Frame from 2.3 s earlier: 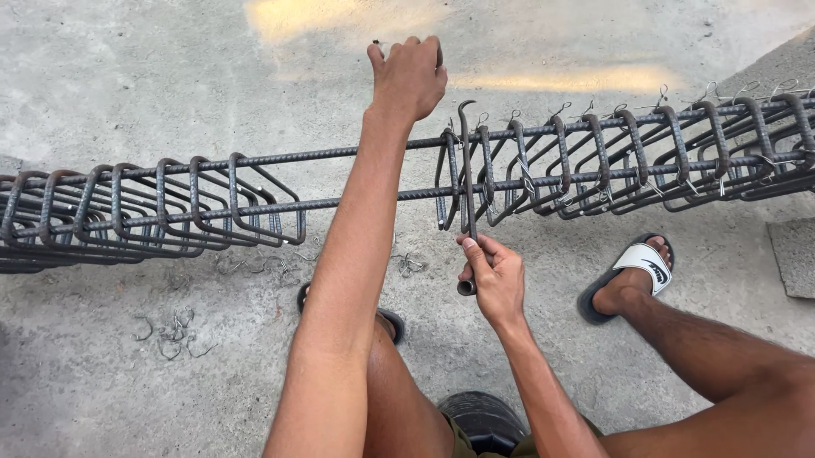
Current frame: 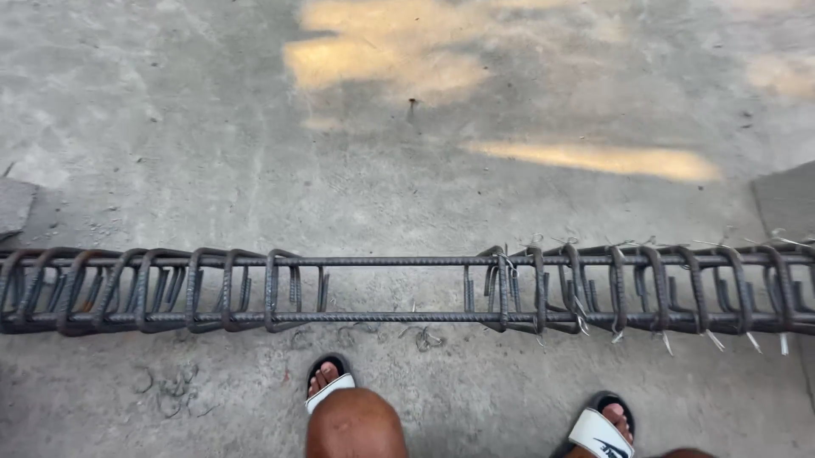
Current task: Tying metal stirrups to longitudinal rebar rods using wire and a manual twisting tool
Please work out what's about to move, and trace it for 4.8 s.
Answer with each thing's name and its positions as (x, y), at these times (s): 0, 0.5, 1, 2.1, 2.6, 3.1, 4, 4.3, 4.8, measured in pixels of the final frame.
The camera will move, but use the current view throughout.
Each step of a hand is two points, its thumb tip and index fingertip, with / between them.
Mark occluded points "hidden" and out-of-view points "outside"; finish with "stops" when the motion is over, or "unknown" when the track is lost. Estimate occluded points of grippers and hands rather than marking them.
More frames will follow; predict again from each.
hooked metal twisting tool with T-handle: hidden hidden outside (593, 382) (598, 378) (596, 367) (591, 360) (580, 360) (590, 367)

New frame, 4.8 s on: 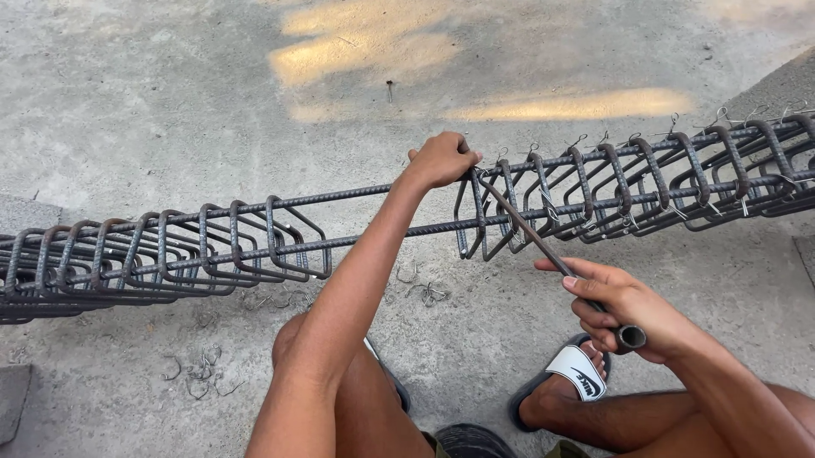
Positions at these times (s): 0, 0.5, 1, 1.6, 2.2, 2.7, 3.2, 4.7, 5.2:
hooked metal twisting tool with T-handle: (545, 251) (556, 247) (517, 296) (525, 273) (501, 242) (491, 231) (491, 236) (558, 189) (567, 182)
left hand: (481, 153)/(467, 165) (476, 154)/(465, 169) (480, 148)/(459, 167) (498, 159)/(460, 168) (448, 163)/(433, 176) (443, 181)/(430, 187) (442, 180)/(429, 184) (420, 287)/(420, 278) (427, 309)/(424, 299)
right hand: (570, 278)/(535, 267) (592, 264)/(546, 254) (545, 318)/(516, 310) (540, 310)/(529, 315) (501, 274)/(492, 273) (489, 263)/(484, 265) (488, 266)/(484, 268) (564, 241)/(556, 238) (574, 228)/(571, 226)

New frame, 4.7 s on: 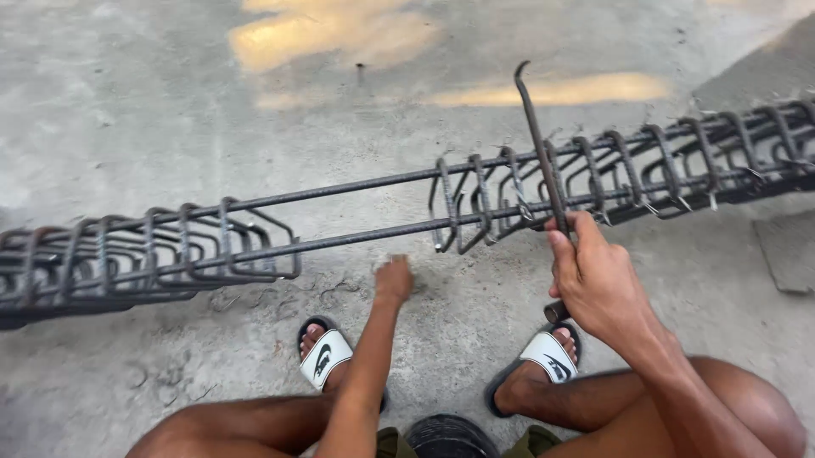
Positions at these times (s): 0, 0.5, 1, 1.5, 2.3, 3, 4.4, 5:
hooked metal twisting tool with T-handle: (550, 184) (558, 174) (548, 191) (536, 187) (534, 179) (531, 168) (540, 165) (540, 165)
short looped tie wire: hidden hidden hidden hidden (420, 300) (465, 309) (465, 166) (511, 173)
left hand: (402, 275)/(402, 266) (410, 297)/(407, 287) (410, 302)/(411, 290) (413, 319)/(409, 320) (427, 305)/(428, 298) (460, 321)/(460, 316) (462, 179)/(460, 185) (505, 171)/(515, 203)
right hand: (555, 240)/(545, 236) (564, 225)/(561, 223) (548, 243)/(549, 209) (542, 242)/(542, 206) (533, 230)/(535, 195) (538, 213)/(534, 183) (519, 174)/(507, 169) (508, 187)/(502, 169)

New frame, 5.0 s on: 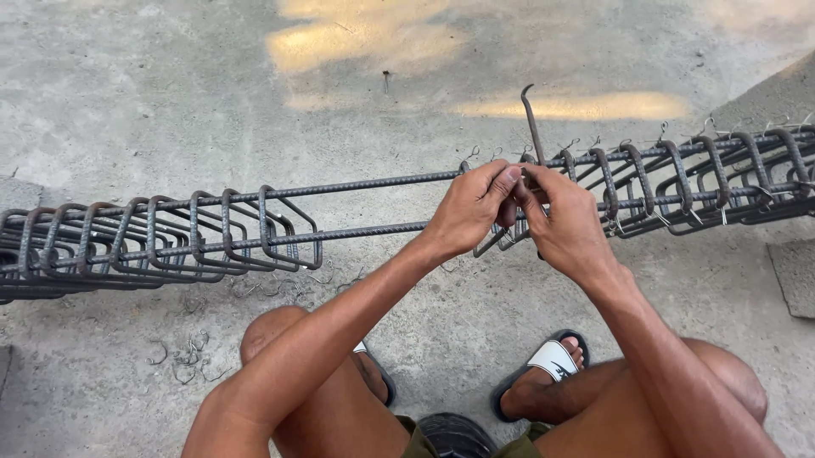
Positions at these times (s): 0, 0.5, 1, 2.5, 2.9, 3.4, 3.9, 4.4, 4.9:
short looped tie wire: (521, 170) (514, 173) (511, 199) (533, 262) (534, 258) (527, 254) (524, 232) (518, 244) (518, 253)
left hand: (516, 168)/(524, 199) (506, 165)/(506, 203) (491, 199)/(483, 227) (525, 251)/(476, 277) (525, 253)/(484, 277) (520, 264)/(488, 276) (509, 220)/(499, 256) (511, 239)/(471, 273) (503, 254)/(460, 272)
right hand: (517, 184)/(512, 167) (512, 190)/(508, 186) (528, 210)/(525, 207) (532, 263)/(532, 303) (534, 257)/(548, 296) (538, 255)/(546, 283) (545, 232)/(560, 267) (549, 259)/(547, 281) (537, 262)/(549, 290)

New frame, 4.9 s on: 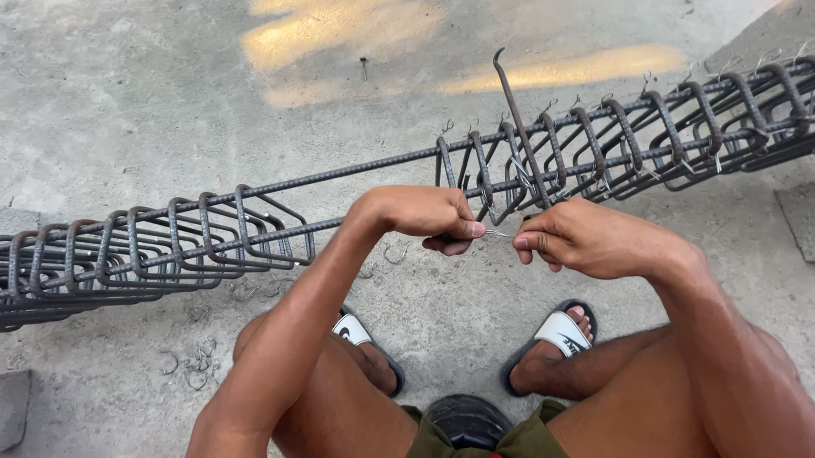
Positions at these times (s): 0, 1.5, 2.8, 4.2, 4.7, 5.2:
short looped tie wire: (498, 233) (503, 212) (503, 241) (490, 188) (480, 197) (477, 203)
left hand: (483, 235)/(441, 257) (505, 195)/(469, 233) (498, 234)/(464, 266) (487, 172)/(491, 169) (466, 163)/(480, 190) (468, 166)/(477, 196)
right hand: (518, 240)/(534, 267) (543, 237)/(522, 240) (522, 246)/(527, 253) (521, 217)/(522, 216) (498, 234)/(508, 251) (508, 246)/(515, 252)

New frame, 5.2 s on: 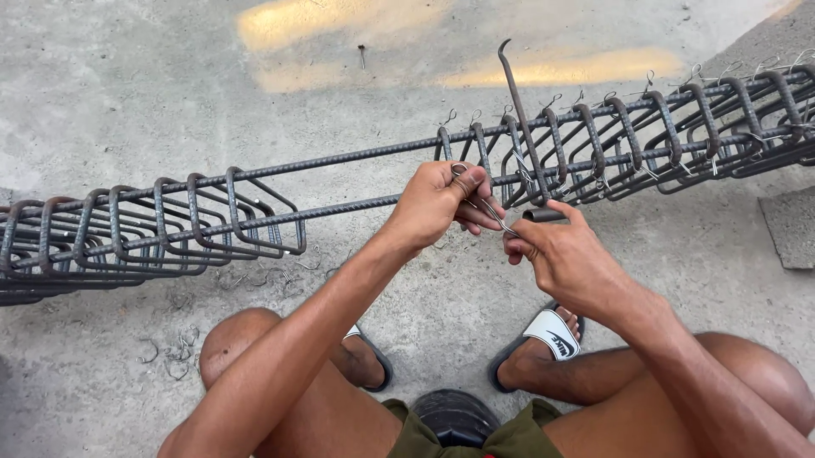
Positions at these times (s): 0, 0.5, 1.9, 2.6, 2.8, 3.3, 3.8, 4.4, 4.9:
short looped tie wire: (484, 202) (485, 180) (483, 177) (480, 183) (483, 188) (493, 188) (497, 177) (517, 170) (502, 171)
left hand: (477, 165)/(484, 195) (474, 149)/(486, 176) (462, 146)/(478, 172) (475, 148)/(484, 177) (486, 157)/(491, 186) (494, 156)/(499, 184) (485, 145)/(502, 172) (498, 149)/(510, 155) (475, 146)/(480, 154)
right hand: (512, 247)/(518, 254) (517, 218)/(516, 201) (529, 211)/(528, 199) (530, 219)/(515, 207) (542, 226)/(514, 212) (534, 224)/(532, 214) (534, 192)/(540, 201) (555, 195)/(555, 196) (533, 197)/(537, 201)

